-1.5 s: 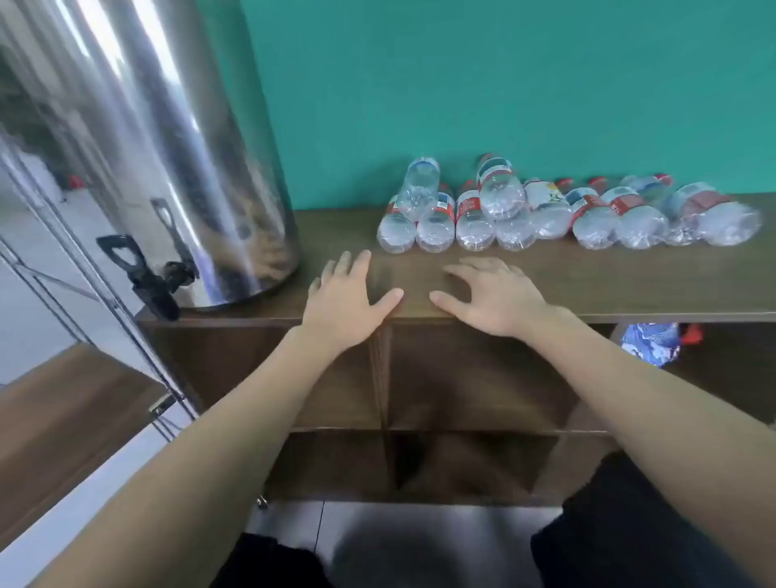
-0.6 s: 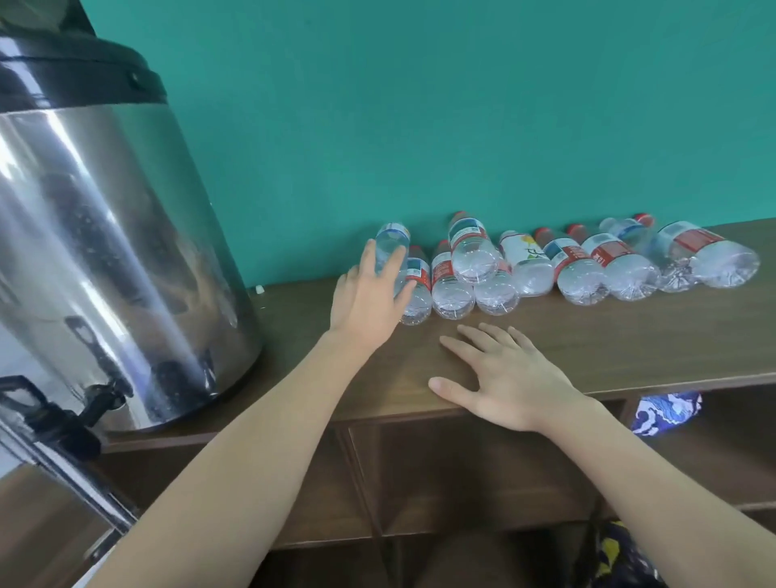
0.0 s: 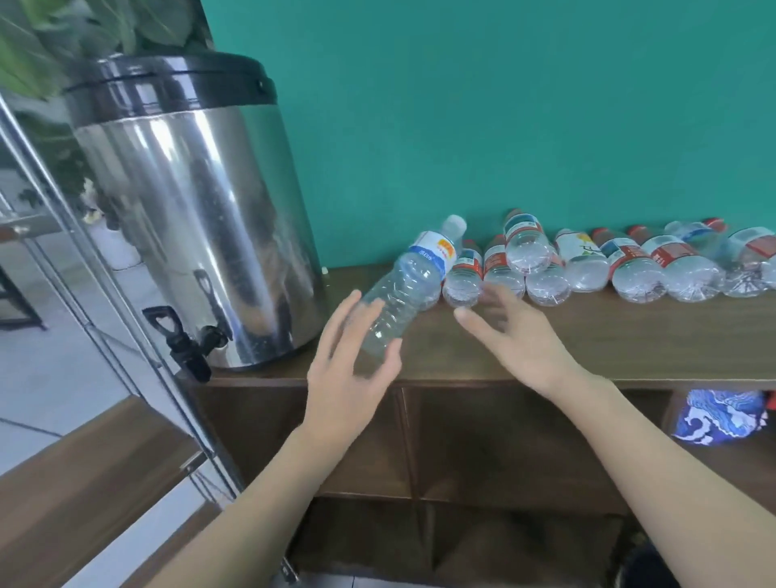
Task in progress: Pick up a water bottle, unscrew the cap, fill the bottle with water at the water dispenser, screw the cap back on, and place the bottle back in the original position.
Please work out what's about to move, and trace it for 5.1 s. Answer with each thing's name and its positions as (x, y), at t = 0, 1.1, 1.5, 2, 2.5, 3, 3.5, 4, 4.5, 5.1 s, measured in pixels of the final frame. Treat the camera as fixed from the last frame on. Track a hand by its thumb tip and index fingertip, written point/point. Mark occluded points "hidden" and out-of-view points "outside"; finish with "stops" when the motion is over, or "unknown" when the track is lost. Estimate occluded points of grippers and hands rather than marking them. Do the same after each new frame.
clear plastic bottle with blue and white label: (406, 289) (313, 434) (305, 463) (287, 464) (274, 462) (220, 460) (204, 440) (208, 435) (215, 439) (216, 440)
small translucent white bottle cap: (455, 225) (338, 385) (350, 402) (338, 392) (313, 361) (307, 367) (306, 371) (306, 371) (306, 371) (306, 363)
black dispenser tap lever: (164, 321) (164, 321) (164, 321) (164, 321) (164, 321) (164, 321) (164, 315) (165, 341) (159, 361) (159, 361)
left hand: (390, 337)/(373, 304) (347, 449)/(320, 393) (346, 473)/(339, 426) (330, 462)/(321, 406) (310, 455)/(298, 429) (253, 439)/(225, 433) (239, 419)/(208, 406) (242, 415)/(214, 401) (248, 412)/(216, 397) (253, 413)/(215, 402)
right hand: (459, 311)/(476, 285) (335, 375)/(355, 396) (345, 392)/(355, 404) (347, 395)/(330, 390) (320, 374)/(316, 350) (302, 375)/(311, 349) (150, 325)/(162, 308) (147, 343)/(155, 331) (280, 353)/(297, 332) (298, 366)/(319, 361)

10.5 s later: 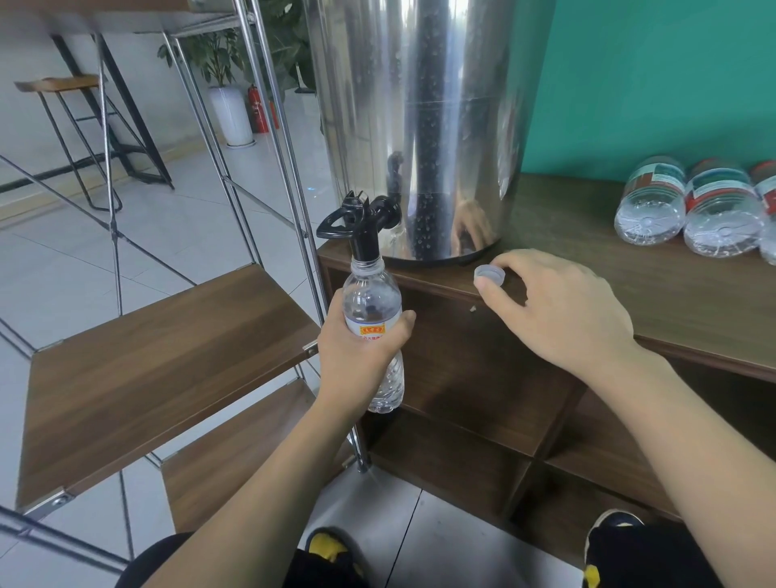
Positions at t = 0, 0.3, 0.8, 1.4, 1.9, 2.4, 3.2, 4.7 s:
right hand: (488, 272)/(495, 273) (487, 271)/(494, 272) (487, 271)/(494, 272) (484, 275)/(489, 275) (482, 279)/(486, 277) stops

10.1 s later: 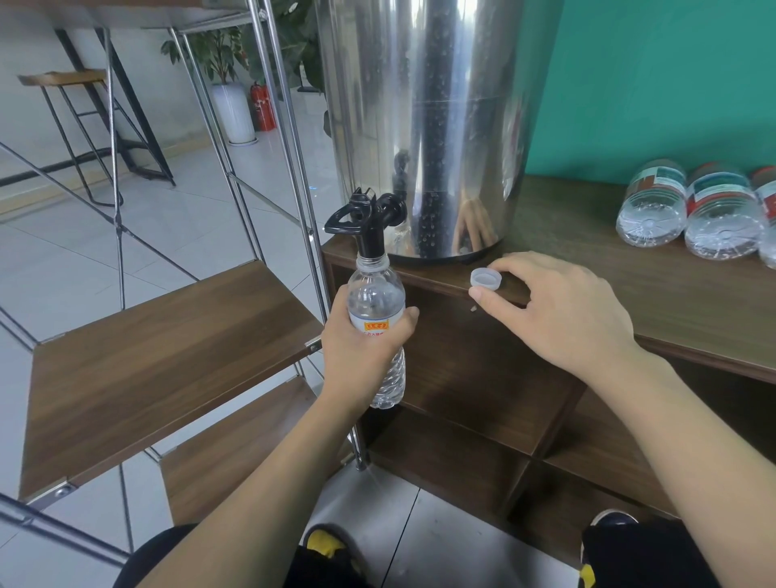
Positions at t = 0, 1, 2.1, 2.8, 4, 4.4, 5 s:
right hand: (482, 282)/(489, 276) (481, 282)/(490, 275) (481, 283)/(490, 277) (481, 283)/(490, 277) (459, 250)/(471, 229) (364, 237)/(375, 200) (345, 233)/(355, 214)

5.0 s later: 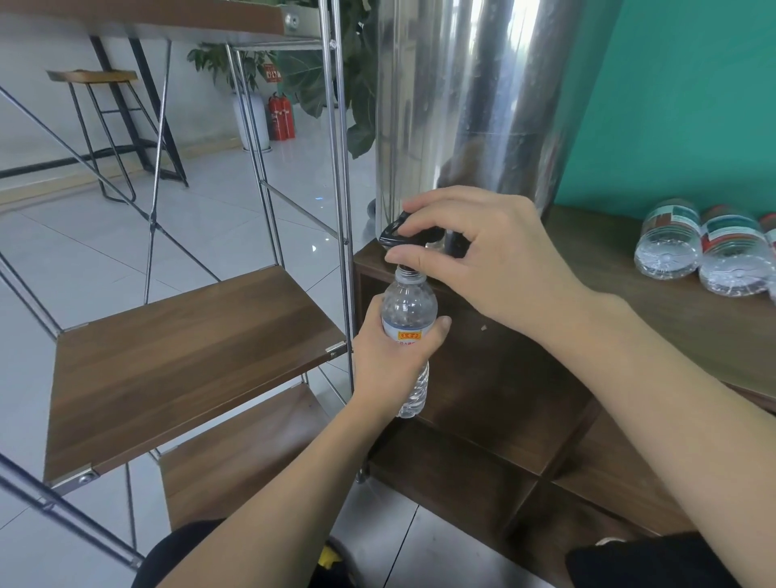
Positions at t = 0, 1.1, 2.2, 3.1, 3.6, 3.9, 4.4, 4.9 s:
clear plastic bottle with blue and white label: (409, 339) (408, 340) (408, 340) (410, 342) (406, 349) (410, 359) (437, 388) (448, 400)
small translucent white bottle cap: hidden hidden (509, 302) (509, 302) (513, 298) (485, 301) (473, 311) (492, 333)
black dispenser tap lever: (403, 234) (401, 232) (403, 203) (414, 187) stops
left hand: (449, 318)/(415, 297) (443, 318)/(410, 298) (444, 319)/(408, 300) (447, 322)/(411, 300) (445, 329)/(412, 309) (453, 341)/(416, 315) (489, 377)/(452, 343) (498, 395)/(466, 352)
right hand: (398, 246)/(405, 229) (406, 245)/(410, 226) (408, 198)/(423, 205) (497, 221)/(494, 228) (494, 300)/(508, 288) (473, 317)/(474, 277) (468, 327)/(458, 295) (472, 346)/(467, 324)

